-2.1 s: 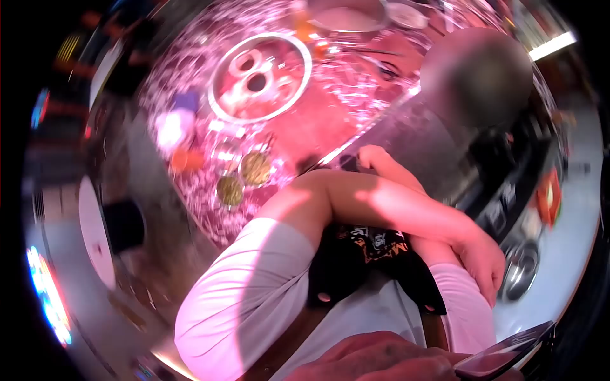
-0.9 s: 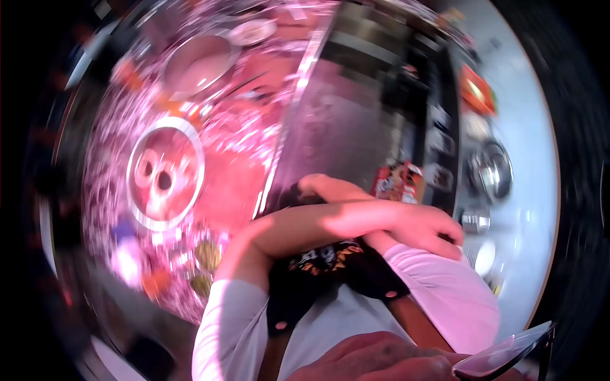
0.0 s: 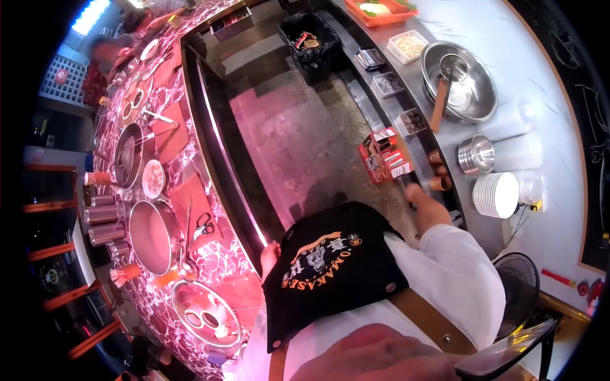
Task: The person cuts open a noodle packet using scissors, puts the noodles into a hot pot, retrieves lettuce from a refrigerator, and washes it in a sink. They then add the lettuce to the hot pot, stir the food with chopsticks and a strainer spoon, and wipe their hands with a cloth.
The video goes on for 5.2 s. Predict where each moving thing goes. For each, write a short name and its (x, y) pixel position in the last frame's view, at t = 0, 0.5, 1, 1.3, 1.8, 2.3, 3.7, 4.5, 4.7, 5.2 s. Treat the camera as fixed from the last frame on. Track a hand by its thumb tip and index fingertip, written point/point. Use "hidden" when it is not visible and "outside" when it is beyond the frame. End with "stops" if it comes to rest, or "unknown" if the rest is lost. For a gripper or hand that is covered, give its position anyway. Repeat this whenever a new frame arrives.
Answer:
small lettuce piece: hidden hidden hidden hidden hidden (375, 15) (238, 142) (229, 153) (229, 117) (319, 32)
left hand: (274, 242)/(278, 248) (254, 238)/(257, 242) (250, 245)/(253, 248) (250, 238)/(253, 242) (269, 229)/(272, 236) (275, 208)/(280, 213) (223, 138)/(226, 134) (215, 147)/(216, 144) (217, 109)/(221, 109) (313, 19)/(315, 20)
right hand: (406, 193)/(409, 193) (326, 189)/(326, 188) (363, 230)/(367, 229) (361, 217)/(364, 219) (353, 86)/(354, 86) (371, 16)/(370, 13) (291, 102)/(289, 100) (274, 108)/(276, 104) (300, 95)/(302, 92) (355, 48)/(356, 48)

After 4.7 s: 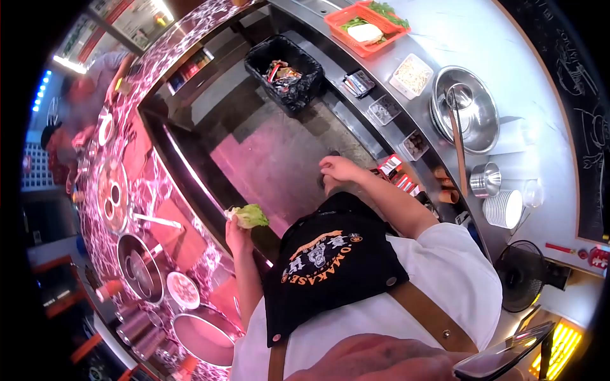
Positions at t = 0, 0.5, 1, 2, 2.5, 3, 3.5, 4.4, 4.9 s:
small lettuce piece: (249, 216) (322, 85) (373, 41) (375, 43) (375, 43) hidden hidden hidden hidden
red and orange noodle packet: hidden hidden hidden hidden hidden hidden hidden (401, 186) (409, 176)
left hand: (235, 216)/(237, 212) (314, 72)/(314, 71) (375, 34)/(372, 30) (382, 60)/(383, 64) (331, 117)/(327, 120) (311, 194)/(307, 195) (314, 271)/(312, 271) (349, 300)/(347, 300) (330, 280)/(330, 280)
right hand: (322, 173)/(321, 167) (363, 95)/(362, 93) (386, 116)/(386, 116) (356, 188)/(353, 192) (390, 195)/(389, 196) (394, 202)/(386, 210) (390, 231)/(392, 236) (399, 187)/(398, 189) (405, 175)/(403, 177)

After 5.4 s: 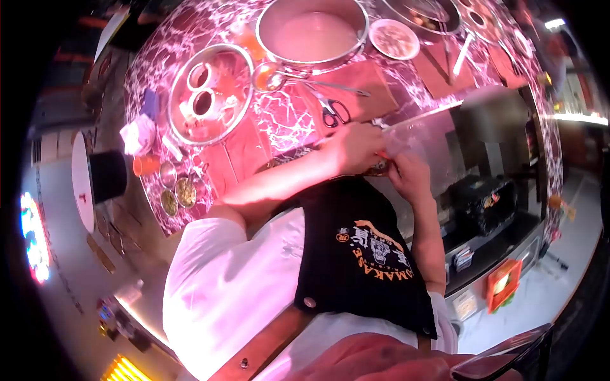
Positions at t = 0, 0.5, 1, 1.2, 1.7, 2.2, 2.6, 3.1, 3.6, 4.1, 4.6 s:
red and orange noodle packet: (379, 162) (316, 145) (282, 155) (273, 153) (255, 158) (299, 120) (341, 90) (342, 91) (337, 98) stops
black-handled scissors: (331, 110) (331, 110) (324, 109) (324, 108) (337, 135) (363, 116) (414, 92) (381, 72) (374, 76) (371, 85) (355, 91)
left hand: (379, 159)/(385, 148) (292, 155)/(291, 153) (275, 170)/(271, 168) (269, 167)/(267, 164) (253, 166)/(253, 164) (286, 133)/(286, 131) (323, 100)/(321, 98) (322, 98)/(321, 96) (320, 103)/(318, 101) (324, 106)/(322, 103) (325, 106)/(323, 103)
right hand: (392, 165)/(395, 162) (329, 115)/(326, 116) (330, 119)/(336, 108) (330, 116)/(335, 108) (343, 137)/(344, 140) (367, 132)/(370, 128) (410, 104)/(412, 94) (407, 81)/(393, 63) (403, 81)/(390, 64) (398, 89)/(386, 74) (384, 98)/(372, 83)

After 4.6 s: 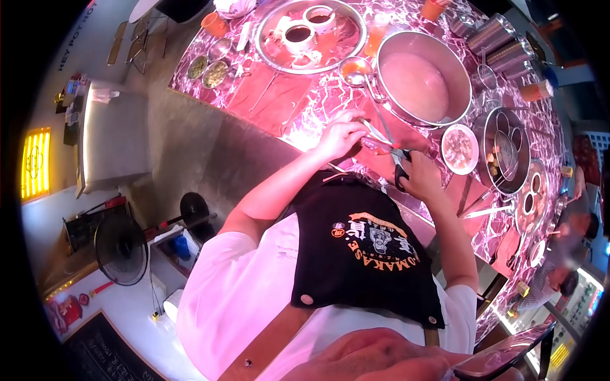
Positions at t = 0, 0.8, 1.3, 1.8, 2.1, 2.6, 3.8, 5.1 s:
red and orange noodle packet: (375, 141) (346, 129) (335, 121) (347, 130) (356, 131) (352, 122) (326, 101) (363, 154)
black-handled scissors: (394, 150) (378, 155) (371, 147) (413, 160) (423, 173) stops
block of instant noodles: hidden hidden hidden hidden (374, 137) (372, 134) (379, 131) (422, 76)
left hand: (364, 135)/(366, 131) (368, 136)/(371, 132) (363, 127)/(364, 122) (345, 116)/(345, 119) (350, 119)/(352, 119) (354, 121)/(356, 120) (342, 117)/(343, 120) (373, 124)/(376, 128)
right hand: (406, 175)/(411, 158) (396, 171)/(405, 153) (391, 171)/(397, 157) (422, 184)/(429, 178) (395, 159)/(397, 150) (379, 137)/(381, 130) (387, 139)/(393, 132) (371, 161)/(383, 147)

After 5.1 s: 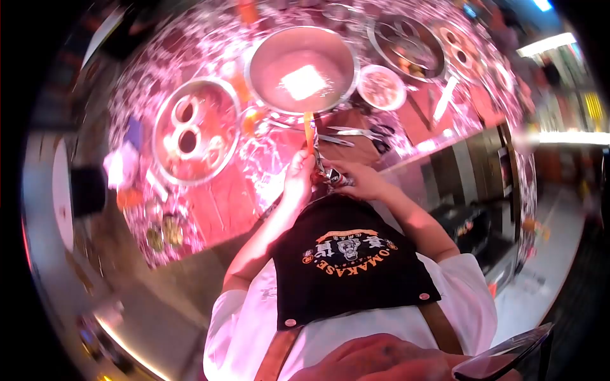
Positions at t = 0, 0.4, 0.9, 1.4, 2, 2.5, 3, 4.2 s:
red and orange noodle packet: (321, 162) (369, 221) (470, 245) (464, 232) (464, 232) (464, 232) hidden hidden
left hand: (312, 158)/(317, 158) (467, 210)/(482, 182) (495, 340)/(513, 328) (492, 363)/(502, 360) (345, 295)/(347, 289) (263, 351)/(266, 347) (188, 343)/(190, 341) outside
right hand: (339, 181)/(335, 162) (390, 236)/(389, 233) (471, 270)/(470, 269) (371, 287)/(372, 286) (268, 299)/(265, 297) (215, 318)/(216, 316) (170, 296)/(169, 293) outside

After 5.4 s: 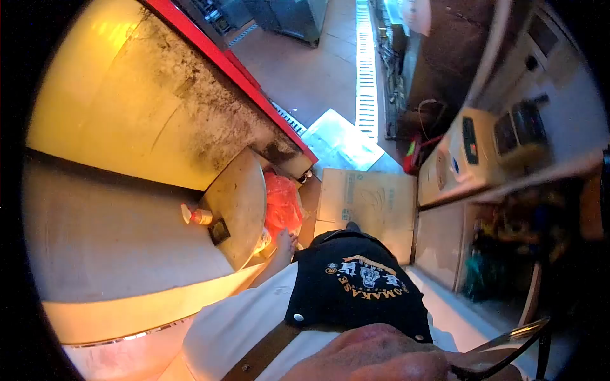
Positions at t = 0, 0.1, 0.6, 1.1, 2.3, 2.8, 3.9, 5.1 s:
red-framed glass refrigerator door: (238, 71) (238, 71) (238, 71) (198, 46) (247, 11) (253, 19) (258, 22) (275, 53)
left hand: (286, 226)/(286, 229) (292, 220)/(292, 224) (297, 169)/(298, 174) (272, 111)/(272, 119) (309, 64)/(308, 69) (318, 80)/(318, 85) (335, 126)/(340, 128) (285, 120)/(281, 125)
right hand: (397, 278)/(399, 278) (401, 258)/(403, 259) (389, 135)/(391, 136) (259, 69)/(247, 68) (293, 1)/(288, 7) outside/(286, 1) outside/(289, 3) (274, 123)/(271, 126)

